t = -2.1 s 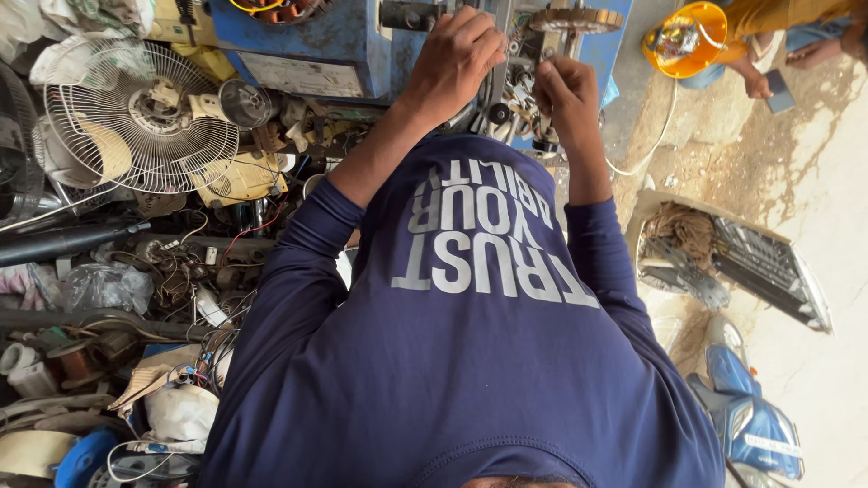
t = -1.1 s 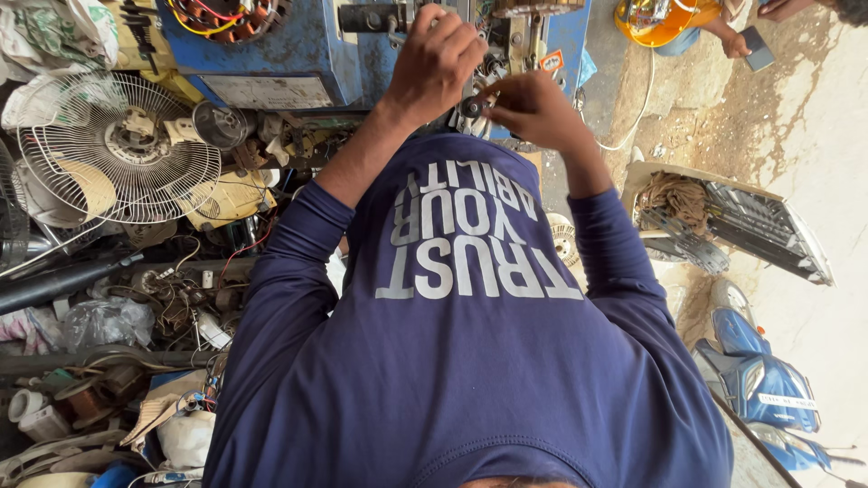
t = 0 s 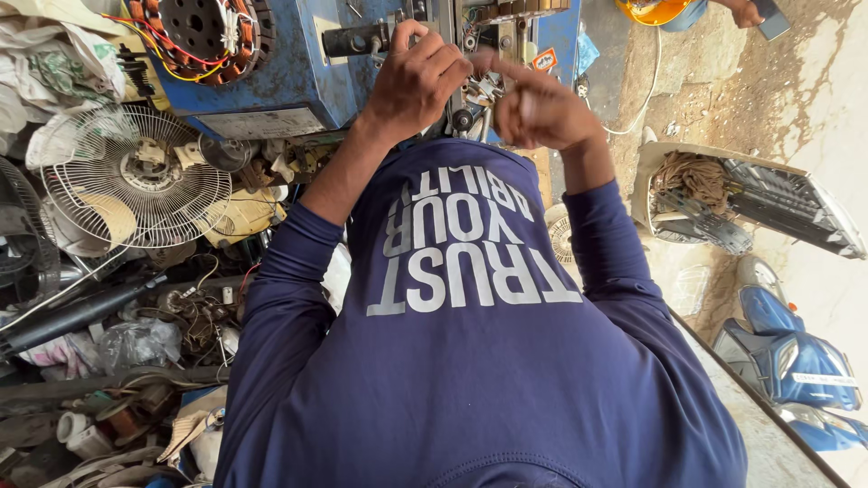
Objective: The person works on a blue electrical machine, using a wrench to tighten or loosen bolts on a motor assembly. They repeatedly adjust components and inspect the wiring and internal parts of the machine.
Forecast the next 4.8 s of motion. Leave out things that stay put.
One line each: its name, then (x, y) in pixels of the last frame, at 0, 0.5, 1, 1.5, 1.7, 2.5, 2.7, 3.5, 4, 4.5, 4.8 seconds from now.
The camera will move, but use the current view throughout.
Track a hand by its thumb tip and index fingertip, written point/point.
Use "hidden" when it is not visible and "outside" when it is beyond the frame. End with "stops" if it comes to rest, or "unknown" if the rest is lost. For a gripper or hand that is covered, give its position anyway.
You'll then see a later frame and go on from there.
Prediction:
left hand: (462, 67)/(461, 69) (458, 63)/(462, 59) (459, 53)/(459, 50) (467, 51)/(469, 48) (469, 50)/(471, 45) (464, 49)/(464, 40) (466, 49)/(462, 44) (442, 72)/(438, 73) (438, 78)/(438, 72) (396, 109)/(392, 108) (429, 134)/(406, 107)
right hand: (498, 113)/(474, 74) (497, 122)/(472, 77) (499, 109)/(472, 64) (491, 117)/(470, 66) (491, 100)/(482, 63) (482, 50)/(504, 61) (495, 42)/(528, 25) (458, 53)/(459, 53) (466, 55)/(472, 59) (492, 56)/(495, 60) (502, 56)/(505, 57)

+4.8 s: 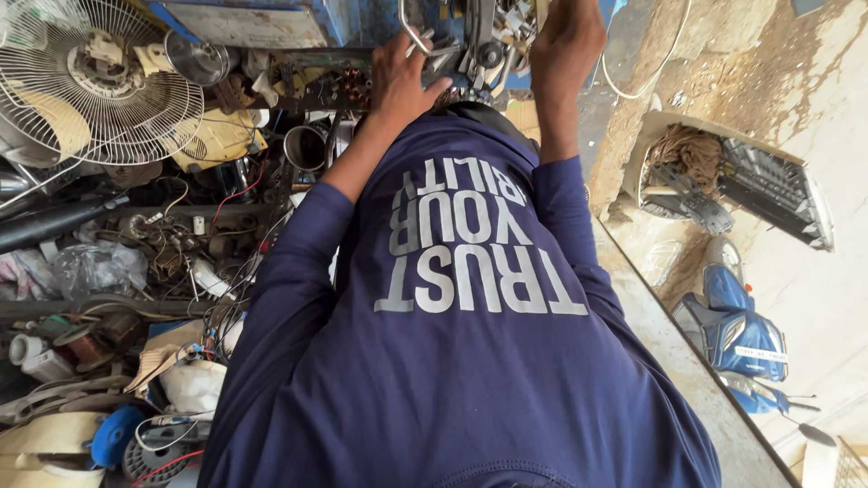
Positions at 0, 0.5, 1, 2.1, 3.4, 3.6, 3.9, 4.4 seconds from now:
small silver metal bracket: (419, 42) (390, 97) (445, 97) hidden hidden hidden hidden hidden
angled silver metal bracket: hidden hidden hidden hidden (546, 89) (516, 29) (515, 21) (514, 50)
left hand: (447, 82)/(426, 45) (395, 101)/(388, 94) (442, 83)/(446, 80) (418, 117)/(422, 112) (411, 56)/(442, 75) (413, 50)/(439, 71) (456, 63)/(457, 61) (480, 74)/(483, 60)
right hand: (553, 4)/(556, 6) (478, 116)/(491, 103) (468, 138)/(477, 137) (504, 78)/(502, 81) (525, 103)/(552, 89) (513, 52)/(532, 54) (514, 47)/(532, 49) (497, 84)/(511, 70)

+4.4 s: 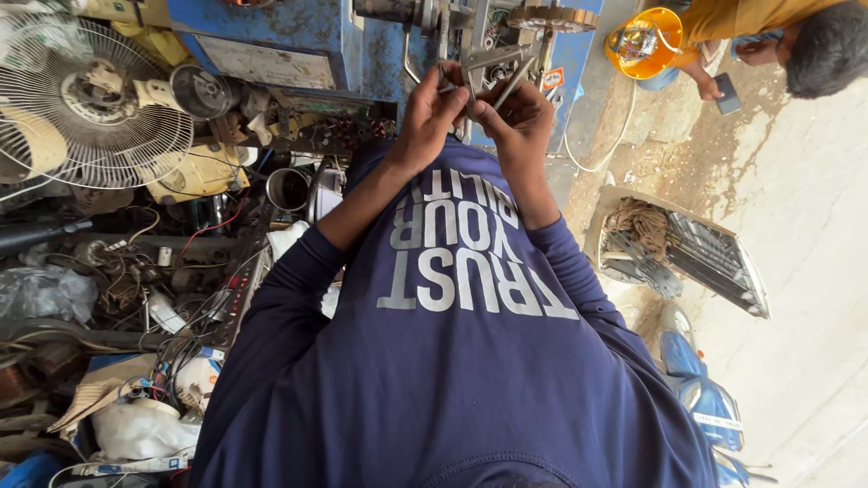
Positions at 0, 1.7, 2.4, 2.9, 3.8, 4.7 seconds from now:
angled silver metal bracket: (494, 75) (385, 90) (396, 93) (440, 93) (446, 76) (449, 43)
left hand: (463, 92)/(466, 82) (364, 100)/(372, 118) (378, 99)/(383, 113) (425, 93)/(425, 103) (439, 58)/(439, 45) (438, 44)/(445, 47)
right hand: (478, 103)/(490, 93) outside (480, 110)/(482, 100) (494, 79)/(491, 55) (483, 71)/(481, 63) (496, 34)/(495, 41)

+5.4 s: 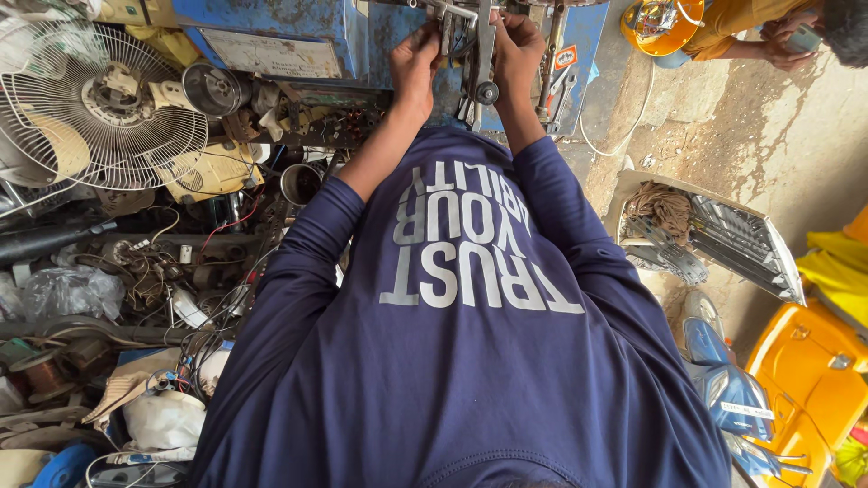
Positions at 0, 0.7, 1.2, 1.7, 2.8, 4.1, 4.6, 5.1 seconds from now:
angled silver metal bracket: (454, 16) (448, 4) (457, 40) stops
angled silver metal bracket: hidden hidden hidden (487, 156) (510, 103) hidden hidden outside
left hand: (435, 38)/(440, 31) (437, 31)/(441, 28) (417, 87)/(420, 79) (459, 138)/(452, 131) (482, 110)/(492, 112) unknown
right hand: (496, 19)/(497, 26) (496, 16)/(498, 22) (494, 128)/(493, 111) (487, 152)/(488, 149) (513, 111)/(517, 87) outside outside outside

